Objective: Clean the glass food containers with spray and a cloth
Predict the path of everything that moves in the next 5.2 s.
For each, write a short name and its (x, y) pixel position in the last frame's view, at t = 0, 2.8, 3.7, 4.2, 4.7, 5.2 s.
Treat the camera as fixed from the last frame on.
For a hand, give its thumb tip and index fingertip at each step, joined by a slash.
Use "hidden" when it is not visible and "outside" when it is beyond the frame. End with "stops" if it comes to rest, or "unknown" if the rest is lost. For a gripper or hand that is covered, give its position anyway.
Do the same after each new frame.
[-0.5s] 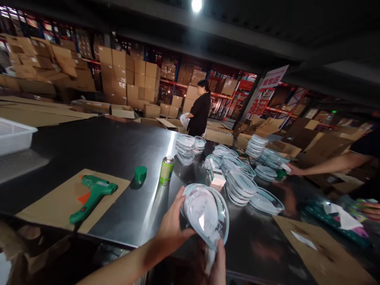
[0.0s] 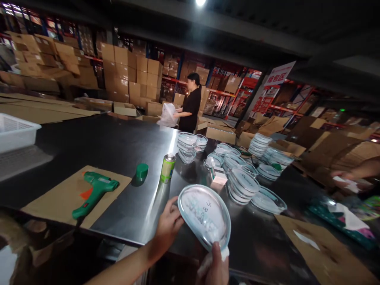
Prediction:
clear oval container with pale blue rim and 'Sbeauty' logo: (204, 216) (206, 226) (210, 225) (207, 221) (202, 209) (198, 203)
crumpled white cloth: (221, 255) hidden (179, 268) (172, 267) (180, 262) (176, 255)
left hand: (183, 214)/(188, 215) (181, 236)/(186, 237) (165, 228)/(165, 232) (165, 230)/(167, 234) (164, 230)/(168, 233) (162, 227)/(163, 230)

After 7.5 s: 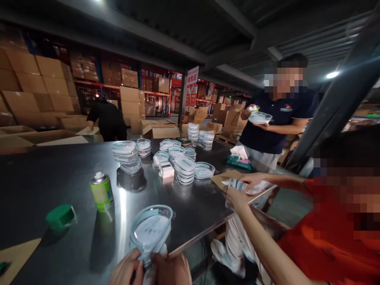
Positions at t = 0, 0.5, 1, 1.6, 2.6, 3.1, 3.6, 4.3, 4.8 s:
clear oval container with pale blue rim and 'Sbeauty' logo: (151, 230) (148, 231) (146, 232) (145, 232) (148, 227) (139, 224) (142, 221) (144, 222) (141, 216)
crumpled white cloth: (151, 272) hidden hidden (145, 265) (145, 268) (147, 256) (149, 247) (165, 230) hidden

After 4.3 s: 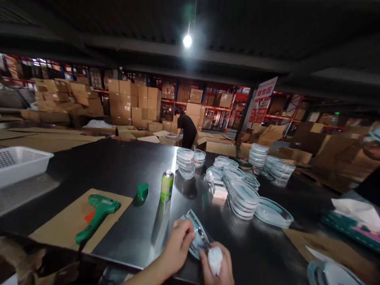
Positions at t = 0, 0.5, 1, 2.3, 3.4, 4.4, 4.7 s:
clear oval container with pale blue rim and 'Sbeauty' logo: (195, 234) (192, 226) (191, 229) (198, 235) (194, 232) (190, 226) (191, 228)
crumpled white cloth: (215, 259) hidden hidden (222, 259) (204, 264) (210, 260) (211, 261)
left hand: (194, 229)/(192, 240) (201, 245)/(197, 246) (192, 254)/(199, 238) (198, 234)/(202, 232) (194, 255)/(197, 235) (188, 241)/(185, 234) (187, 247)/(191, 237)

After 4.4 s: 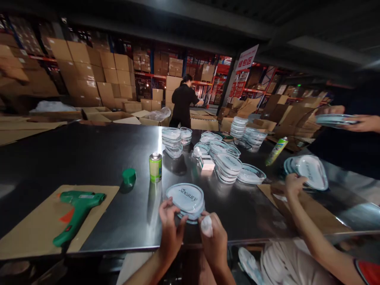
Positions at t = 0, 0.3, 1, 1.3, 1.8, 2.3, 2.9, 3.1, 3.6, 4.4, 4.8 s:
clear oval container with pale blue rim and 'Sbeauty' logo: (185, 201) (187, 203) (196, 207) (194, 207) (195, 208) (199, 208) (198, 209) (199, 209) (183, 204) (191, 205) (196, 205)
crumpled white cloth: (207, 226) (207, 226) (195, 237) (193, 238) (205, 233) (209, 234) (200, 239) (196, 240) (201, 230) (218, 231) (203, 242)
left hand: (185, 214)/(181, 210) (184, 220)/(187, 211) (189, 221)/(192, 212) (186, 223)/(191, 215) (189, 225)/(183, 205) (190, 224)/(195, 219) (196, 229)/(198, 213) (195, 221)/(194, 210) (183, 215)/(191, 204) (196, 219)/(201, 208) (193, 224)/(197, 218)
right hand: (202, 219)/(199, 220) (200, 221)/(199, 226) (193, 227)/(194, 238) (191, 233)/(191, 241) (199, 231)/(198, 235) (204, 229)/(202, 236) (199, 232)/(193, 233) (198, 233)/(192, 235) (203, 228)/(199, 226) (208, 223)/(208, 228) (202, 240)/(201, 244)

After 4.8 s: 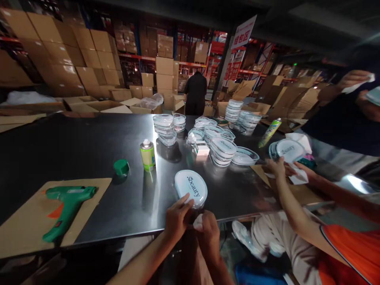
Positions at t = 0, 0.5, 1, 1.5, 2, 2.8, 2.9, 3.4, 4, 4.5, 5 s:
clear oval container with pale blue rim and 'Sbeauty' logo: (191, 189) (190, 190) (197, 200) (199, 203) (184, 203) (184, 207) (184, 207) (192, 215) (193, 218) (203, 216) (196, 212)
crumpled white cloth: (198, 222) (201, 223) (231, 219) (232, 221) (222, 216) (219, 222) (222, 222) (225, 220) (230, 225) (219, 223) (229, 218)
left hand: (188, 207)/(193, 201) (195, 209)/(196, 203) (210, 218)/(207, 205) (207, 222)/(207, 221) (203, 223)/(200, 224) unknown
right hand: (197, 221)/(197, 224) (202, 219)/(201, 223) (218, 210)/(222, 221) (219, 216)/(223, 226) (211, 215)/(216, 223) (204, 223)/(210, 225) (207, 222)/(212, 224) (211, 219)/(222, 228) (218, 227)/(223, 227) (214, 215)/(218, 231) (218, 214)/(224, 226)

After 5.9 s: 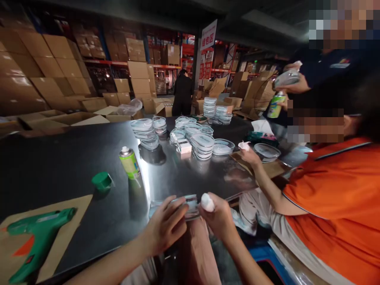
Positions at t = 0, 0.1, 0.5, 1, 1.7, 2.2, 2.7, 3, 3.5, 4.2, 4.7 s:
clear oval container with pale blue rim and 'Sbeauty' logo: (176, 208) (180, 207) (186, 203) (178, 204) (169, 191) (163, 196) (170, 192) (181, 184) (167, 192) (164, 192) (176, 184)
crumpled white cloth: (207, 203) (207, 202) (206, 197) (205, 201) (208, 210) (206, 207) (204, 207) (200, 218) (185, 227) (184, 227) (194, 217)
left hand: (182, 219)/(187, 220) (173, 213)/(179, 211) (189, 218)/(187, 200) (171, 210)/(182, 196) (165, 209)/(177, 218) unknown

